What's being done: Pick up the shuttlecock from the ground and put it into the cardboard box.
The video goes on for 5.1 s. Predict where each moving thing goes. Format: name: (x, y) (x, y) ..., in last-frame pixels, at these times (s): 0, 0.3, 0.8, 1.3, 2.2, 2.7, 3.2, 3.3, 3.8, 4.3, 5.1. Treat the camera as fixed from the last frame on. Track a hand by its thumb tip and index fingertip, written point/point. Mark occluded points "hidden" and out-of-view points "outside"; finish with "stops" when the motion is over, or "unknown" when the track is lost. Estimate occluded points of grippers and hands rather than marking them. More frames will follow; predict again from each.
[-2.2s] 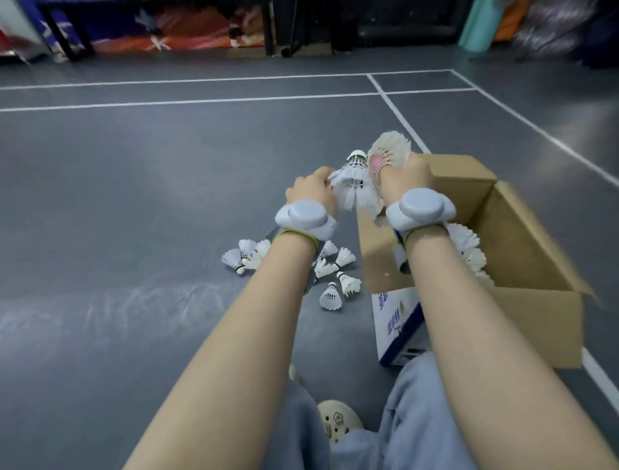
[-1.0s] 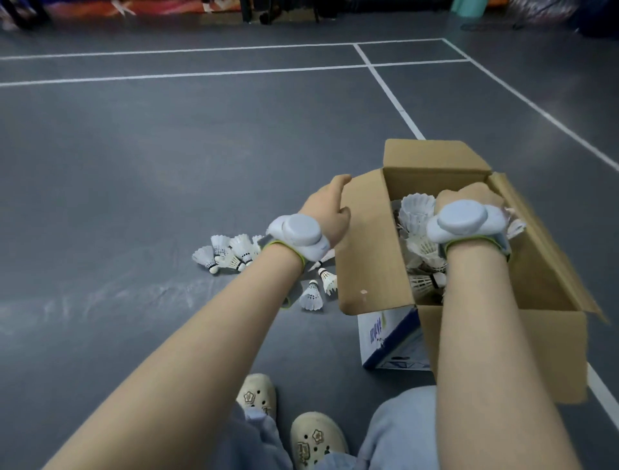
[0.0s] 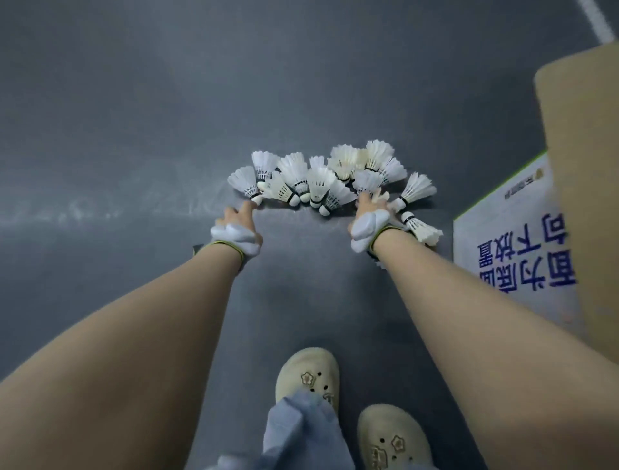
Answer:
pair of white shuttlecocks: (254, 175) (254, 175) (254, 175) (248, 165) (240, 175) (219, 170) (171, 121) (141, 35) hidden outside outside
bunch of three white shuttlecocks: (317, 186) (317, 186) (317, 186) (317, 186) (323, 179) (336, 199) (498, 113) hidden hidden hidden outside
left hand: (247, 234)/(250, 204) (272, 207)/(272, 177) (282, 180)/(270, 164) (279, 177)/(270, 172) (259, 195)/(260, 168) (247, 183)/(249, 180) (283, 120)/(278, 136) unknown
right hand: (360, 216)/(364, 198) (312, 223)/(298, 203) (305, 220)/(291, 192) (307, 210)/(295, 196) (313, 213)/(303, 205) (318, 241)/(304, 230) (372, 239)/(330, 205) (444, 233)/(377, 177) unknown

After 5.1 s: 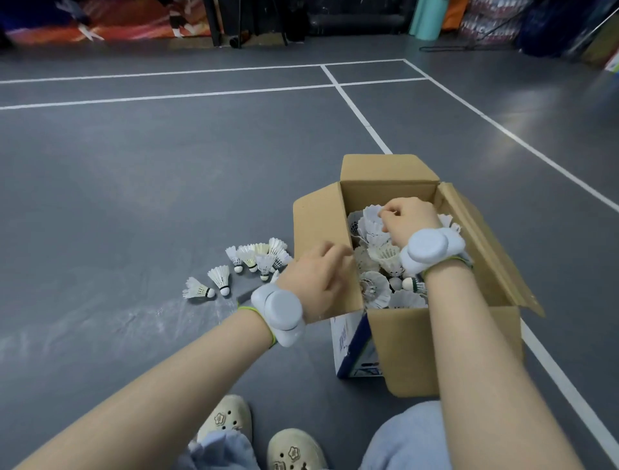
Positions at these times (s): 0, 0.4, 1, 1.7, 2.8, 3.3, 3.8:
bunch of three white shuttlecocks: (411, 221) (397, 224) hidden hidden hidden hidden hidden
bunch of worn white shuttlecocks: (289, 289) (289, 289) (289, 289) (288, 284) (297, 275) (316, 265) (318, 273)
left hand: (341, 267)/(352, 250) (221, 306)/(226, 288) (216, 304)/(226, 287) (219, 297)/(222, 284) stops
right hand: (390, 212)/(375, 219) (250, 232)/(242, 236) (261, 300)/(263, 291) (266, 308)/(262, 290) (275, 283)/(272, 271) (301, 274)/(307, 259) (302, 277)/(305, 274)

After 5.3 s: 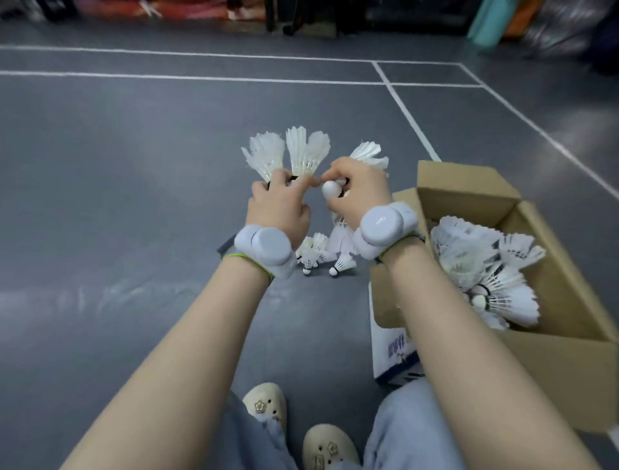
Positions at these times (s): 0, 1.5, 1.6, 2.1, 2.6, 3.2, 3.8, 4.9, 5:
pair of cream feather shuttlecocks: (286, 154) (468, 270) stops
bunch of worn white shuttlecocks: (360, 170) (500, 290) (500, 290) hidden hidden hidden hidden hidden hidden
pair of white and cream shuttlecocks: (287, 247) (287, 247) (287, 247) (287, 247) (287, 247) (275, 244) (276, 243) (252, 230) (249, 216)
trio of white shuttlecocks: (327, 258) (327, 258) (327, 258) (327, 258) (327, 258) (328, 249) (330, 250) (325, 235) (324, 218)
left hand: (298, 202)/(314, 177) (401, 236)/(410, 224) (365, 228)/(373, 220) (262, 242)/(268, 236) (274, 279)/(286, 266) (289, 270)/(299, 251) (292, 262)/(295, 252) (271, 252)/(279, 234) (273, 238)/(281, 217)
right hand: (336, 189)/(325, 181) (497, 213)/(497, 211) (455, 206)/(454, 207) (294, 261)/(300, 257) (313, 288)/(309, 270) (315, 282)/(303, 252) (309, 274)/(306, 261) (303, 252)/(308, 245) (302, 240)/(302, 234)

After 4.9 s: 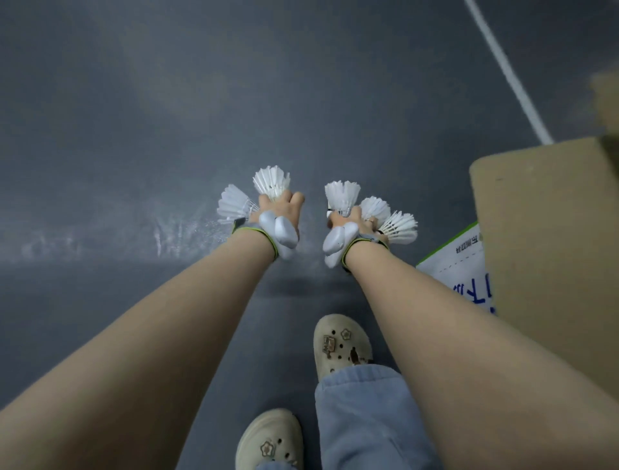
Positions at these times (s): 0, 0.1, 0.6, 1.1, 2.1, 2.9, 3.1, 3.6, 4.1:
pair of white and cream shuttlecocks: (253, 194) (246, 177) (282, 58) hidden outside outside outside outside hidden
trio of white shuttlecocks: (372, 210) (381, 189) outside hidden outside outside outside stops
left hand: (283, 227)/(295, 197) (288, 213)/(300, 177) (400, 106)/outside outside outside outside outside (570, 294)/(587, 287) (284, 272)/(293, 262)
right hand: (332, 229)/(339, 217) (335, 217)/(333, 204) (445, 108)/(417, 47) outside outside outside outside outside/(584, 138) (340, 230)/(340, 216)

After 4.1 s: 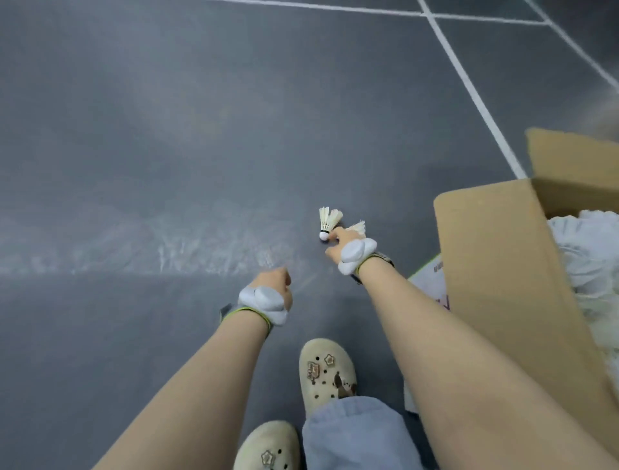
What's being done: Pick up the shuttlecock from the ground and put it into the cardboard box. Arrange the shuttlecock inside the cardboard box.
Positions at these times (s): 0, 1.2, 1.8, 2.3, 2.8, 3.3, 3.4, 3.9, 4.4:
open cardboard box: (537, 286) (537, 286) (537, 286) (537, 286) (537, 286) (537, 286) (537, 286) (498, 278) (460, 271)
pair of cream and white shuttlecocks: (340, 224) (330, 213) (306, 197) hidden hidden hidden hidden hidden hidden
left hand: (279, 286)/(287, 277) (286, 273)/(291, 260) (286, 248)/(292, 240) (402, 315)/(403, 314) (584, 358)/(557, 343) outside/(618, 305) (607, 337)/(599, 306) unknown
right hand: (331, 250)/(331, 237) (320, 239)/(316, 231) (288, 210)/(292, 220) (423, 161)/(389, 182) outside outside outside unknown

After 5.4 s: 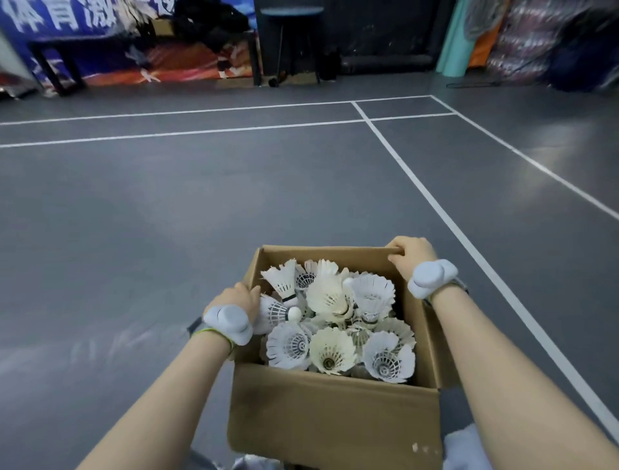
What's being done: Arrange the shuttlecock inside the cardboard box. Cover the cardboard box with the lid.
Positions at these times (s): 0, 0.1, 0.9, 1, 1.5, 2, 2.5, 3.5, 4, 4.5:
open cardboard box: (337, 344) (342, 344) (336, 329) (338, 332) (336, 318) (344, 308) (335, 332) (335, 324) (335, 330) (332, 329)
left hand: (254, 284)/(240, 295) (262, 287)/(254, 296) (255, 307)/(249, 296) (256, 308)/(250, 295) (243, 280)/(240, 275) (253, 272)/(255, 269) (247, 294)/(246, 268) (275, 296)/(254, 284) (281, 298)/(254, 266) (279, 300)/(244, 250)
right hand: (397, 255)/(386, 249) (415, 264)/(408, 243) (414, 290)/(416, 279) (412, 290)/(416, 277) (413, 268)/(416, 257) (423, 270)/(426, 261) (405, 274)/(412, 272) (399, 286)/(387, 259) (371, 272)/(395, 230) (369, 274)/(409, 204)

